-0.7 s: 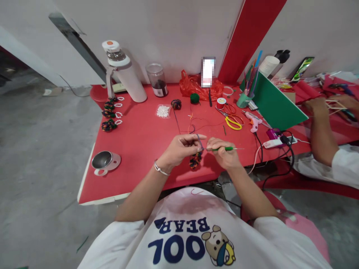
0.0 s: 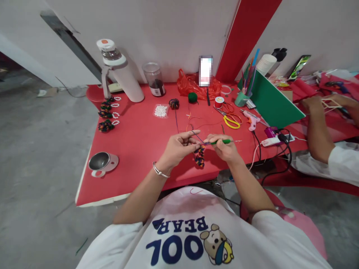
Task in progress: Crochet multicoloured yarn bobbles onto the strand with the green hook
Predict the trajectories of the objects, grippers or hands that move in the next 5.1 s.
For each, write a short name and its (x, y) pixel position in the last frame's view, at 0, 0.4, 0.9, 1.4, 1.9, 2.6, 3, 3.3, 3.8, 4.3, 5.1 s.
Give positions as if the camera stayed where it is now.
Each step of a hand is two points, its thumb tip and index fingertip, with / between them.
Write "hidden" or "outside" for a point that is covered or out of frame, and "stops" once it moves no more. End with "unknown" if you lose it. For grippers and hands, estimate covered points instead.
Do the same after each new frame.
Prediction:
green-handled crochet hook: (221, 142) (224, 139) (215, 152) (217, 150) (212, 150) (221, 151) (223, 145) (210, 156) (223, 151) (225, 146) (221, 144)
multicoloured crocheted bobble strand: (200, 156) (195, 150) (196, 143) (187, 150) (194, 150) (189, 151) (192, 152) (200, 145) (193, 154) (193, 154) (196, 154)
left hand: (202, 147)/(200, 133) (199, 144)/(197, 131) (201, 138)/(195, 126) (195, 143)/(195, 132) (199, 143)/(199, 130) (194, 146)/(197, 137) (197, 147)/(200, 138) (204, 143)/(201, 131) (198, 149)/(201, 139) (198, 150)/(203, 142) (201, 150)/(202, 141)
right hand: (217, 142)/(209, 142) (215, 142)/(209, 144) (203, 149)/(199, 143) (207, 152)/(201, 148) (203, 147)/(199, 143) (208, 154)/(204, 147) (215, 147)/(206, 145) (202, 151)/(200, 143) (210, 155)/(206, 147) (217, 151)/(209, 150) (215, 146)/(208, 146)

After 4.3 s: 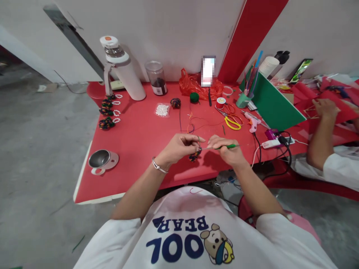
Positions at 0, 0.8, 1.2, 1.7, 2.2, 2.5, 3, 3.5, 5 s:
green-handled crochet hook: (227, 146) (223, 145) (228, 143) (222, 150) (224, 155) (224, 145) (217, 154) (220, 153) (228, 164)
multicoloured crocheted bobble strand: (195, 154) (197, 154) (196, 154) (196, 151) (192, 154) (202, 156) (199, 149) (199, 153) (201, 155)
left hand: (200, 151)/(204, 142) (202, 150)/(203, 142) (201, 148)/(202, 142) (202, 144)/(201, 136) (198, 148)/(200, 140) (203, 150)/(206, 142) (205, 144)/(202, 133) (203, 143)/(200, 131) (201, 148)/(204, 138)
right hand: (219, 152)/(210, 150) (216, 147)/(209, 146) (217, 146)/(212, 147) (209, 151)/(205, 147) (210, 155)/(205, 152) (222, 144)/(213, 147) (208, 151)/(203, 144) (209, 153)/(204, 146) (212, 163)/(208, 157)

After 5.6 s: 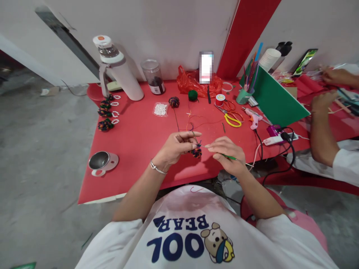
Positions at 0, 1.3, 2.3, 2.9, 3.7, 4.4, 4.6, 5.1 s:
green-handled crochet hook: (227, 156) (219, 156) (230, 149) (220, 157) (230, 155) (221, 143) (222, 141) (226, 140)
multicoloured crocheted bobble strand: (196, 152) (200, 154) (199, 152) (205, 146) (192, 155) (202, 152) (197, 151) (197, 147)
left hand: (199, 147)/(201, 136) (201, 144)/(199, 129) (202, 147)/(203, 133) (208, 143)/(204, 127) (196, 149)/(201, 137) (205, 146)/(203, 131) (203, 147)/(203, 133) (201, 144)/(200, 130)
right hand: (213, 155)/(208, 150) (205, 155)/(202, 148) (221, 150)/(214, 148) (209, 150)/(206, 143) (216, 160)/(210, 154) (216, 142)/(208, 139) (218, 140)/(211, 142) (216, 144)/(210, 144)

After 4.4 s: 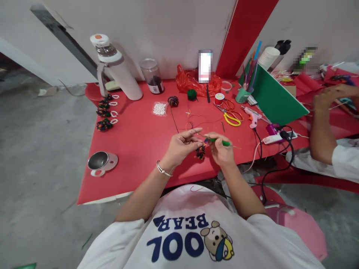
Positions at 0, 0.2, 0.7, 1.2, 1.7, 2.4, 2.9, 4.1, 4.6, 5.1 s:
green-handled crochet hook: (220, 142) (221, 140) (225, 139) (221, 151) (218, 146) (216, 153) (225, 148) (218, 156) (214, 155) (218, 156)
left hand: (204, 145)/(202, 130) (202, 146)/(201, 132) (200, 143)/(199, 130) (200, 142)/(199, 130) (202, 145)/(203, 131) (201, 141)/(200, 128) (196, 145)/(200, 133) (206, 144)/(204, 127) (206, 143)/(202, 127) (202, 146)/(202, 131)
right hand: (215, 141)/(207, 138) (217, 139)/(210, 141) (214, 143)/(208, 143) (207, 153)/(202, 146) (215, 144)/(207, 143) (205, 152)/(200, 144) (212, 152)/(206, 147) (207, 152)/(204, 145) (205, 150)/(203, 142) (204, 157)/(201, 149)

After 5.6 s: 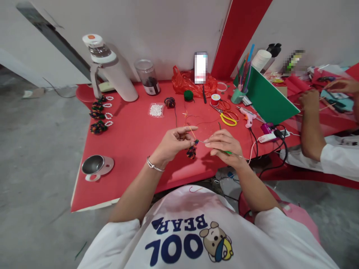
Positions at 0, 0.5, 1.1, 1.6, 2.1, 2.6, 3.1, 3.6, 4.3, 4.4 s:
green-handled crochet hook: (223, 151) (223, 144) (216, 148) (222, 147) (217, 145) (214, 140) (220, 137) (209, 157) (215, 140) (211, 143)
multicoloured crocheted bobble strand: (191, 151) (191, 150) (197, 149) (192, 151) (196, 150) (197, 152) (192, 147) (193, 147) (200, 153) (197, 153)
right hand: (208, 154)/(204, 147) (214, 146)/(206, 145) (205, 147)/(199, 141) (209, 152)/(204, 146) (211, 145)/(203, 143) (212, 138)/(202, 138) (212, 141)/(206, 143) (198, 153)/(195, 145) (213, 137)/(205, 141) (208, 139)/(200, 139)

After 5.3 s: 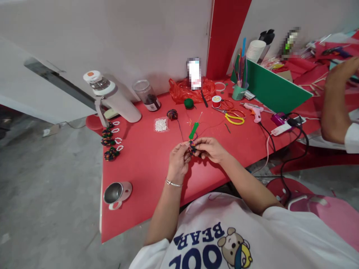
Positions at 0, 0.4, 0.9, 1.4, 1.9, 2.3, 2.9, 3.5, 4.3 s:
right hand: (194, 147)/(193, 145) (190, 140)/(191, 143) (191, 141)/(191, 144) (192, 142)/(192, 143) (191, 143)/(192, 144) (191, 142)/(191, 143) (191, 142)/(192, 143) (190, 141)/(192, 144) (195, 140)/(193, 140)

